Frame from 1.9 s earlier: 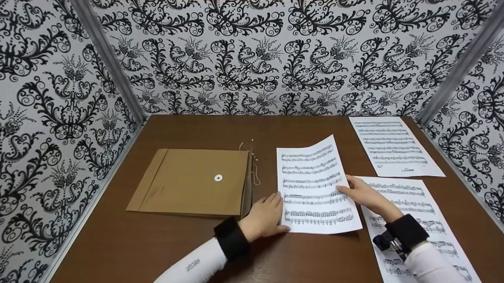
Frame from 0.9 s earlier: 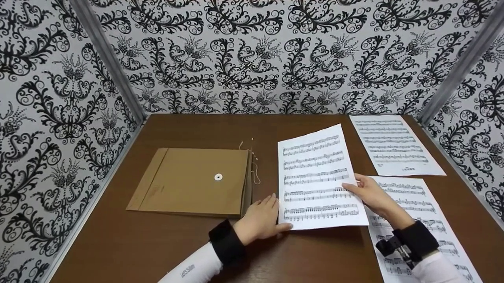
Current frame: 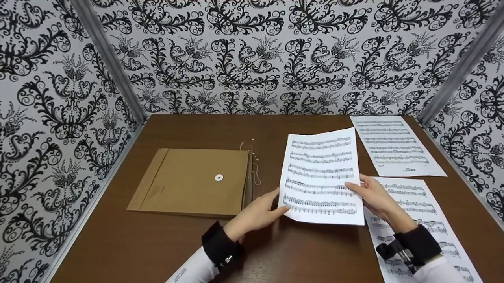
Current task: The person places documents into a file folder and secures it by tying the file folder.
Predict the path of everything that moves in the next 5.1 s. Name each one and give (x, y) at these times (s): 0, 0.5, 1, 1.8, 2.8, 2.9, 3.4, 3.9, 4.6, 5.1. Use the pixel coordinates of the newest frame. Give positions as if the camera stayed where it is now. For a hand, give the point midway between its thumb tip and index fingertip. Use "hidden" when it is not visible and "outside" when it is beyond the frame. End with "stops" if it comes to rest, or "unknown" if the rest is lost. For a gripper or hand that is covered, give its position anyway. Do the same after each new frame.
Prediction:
sheet music page: (320, 178) (318, 177) (316, 175) (307, 174) (294, 189) (291, 191) (290, 192) (292, 188) (291, 176) (287, 177)
left hand: (289, 197) (281, 189) (274, 182) (261, 176) (246, 178) (245, 179) (245, 178) (243, 170) (252, 173) (252, 173)
right hand: (344, 181) (342, 181) (337, 181) (341, 178) (344, 179) (343, 180) (341, 183) (343, 188) (341, 188) (336, 190)

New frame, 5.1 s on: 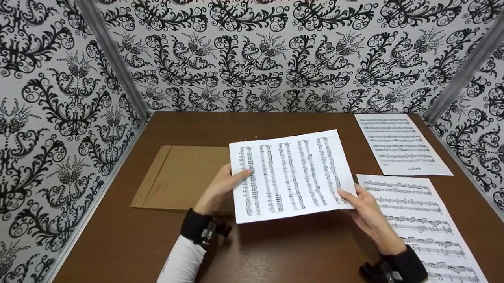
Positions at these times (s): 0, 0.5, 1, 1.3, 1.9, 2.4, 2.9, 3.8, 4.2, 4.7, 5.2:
sheet music page: (290, 175) (288, 180) (293, 186) (296, 188) (298, 186) (297, 173) (299, 171) (303, 174) (301, 174) (298, 171) (296, 170)
left hand: (255, 170) (253, 171) (257, 176) (259, 177) (256, 177) (243, 174) (244, 179) (251, 185) (249, 184) (246, 186) (244, 185)
right hand: (339, 189) (336, 190) (336, 182) (334, 182) (329, 179) (328, 170) (329, 166) (331, 166) (330, 166) stops

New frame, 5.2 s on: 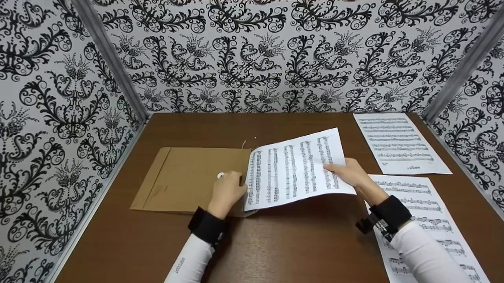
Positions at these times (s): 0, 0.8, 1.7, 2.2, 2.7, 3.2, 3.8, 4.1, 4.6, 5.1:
sheet music page: (296, 171) (290, 173) (277, 180) (270, 180) (262, 180) (257, 179) (254, 180) stops
right hand: (326, 166) (320, 171) (309, 178) (302, 177) (294, 177) (288, 176) (280, 176) (277, 176) (273, 176) (283, 172)

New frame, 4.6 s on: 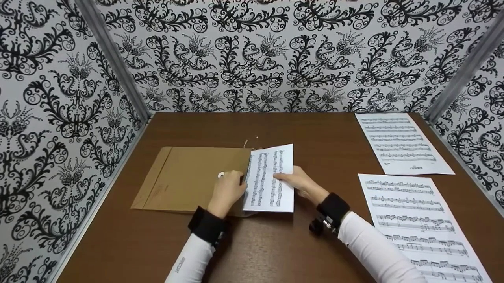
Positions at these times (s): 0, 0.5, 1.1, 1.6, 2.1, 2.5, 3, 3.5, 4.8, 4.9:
right hand: (275, 176) (285, 172) (293, 177) (286, 178) (278, 177) (274, 177) (267, 175) (263, 173) (256, 179) (255, 179)

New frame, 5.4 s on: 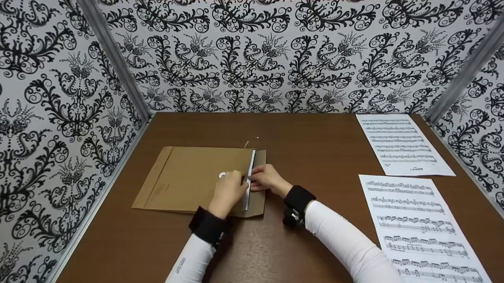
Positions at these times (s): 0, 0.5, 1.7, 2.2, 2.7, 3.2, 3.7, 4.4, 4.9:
left hand: (245, 186) (243, 185) (244, 180) (245, 181) (247, 183) (247, 188) (249, 190) (270, 191) (290, 212)
right hand: (250, 180) (249, 179) (245, 183) (245, 182) (251, 180) (256, 182) (261, 184) (311, 183) (360, 185)

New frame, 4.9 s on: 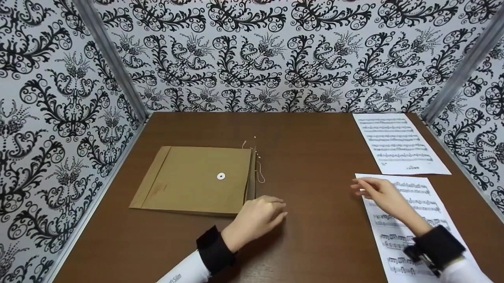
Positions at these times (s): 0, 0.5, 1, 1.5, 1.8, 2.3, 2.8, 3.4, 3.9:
sheet music page: (415, 228) (415, 228) (415, 228) (415, 228) (410, 228) (396, 228) (377, 226) (356, 223) (339, 217)
left hand: (287, 211) (294, 222) (298, 229) (297, 234) (295, 235) (292, 235) (291, 233) (292, 232) (294, 230)
right hand: (356, 184) (401, 197) (412, 211) (410, 218) (405, 221) (392, 223) (373, 222) (351, 217) (336, 211)

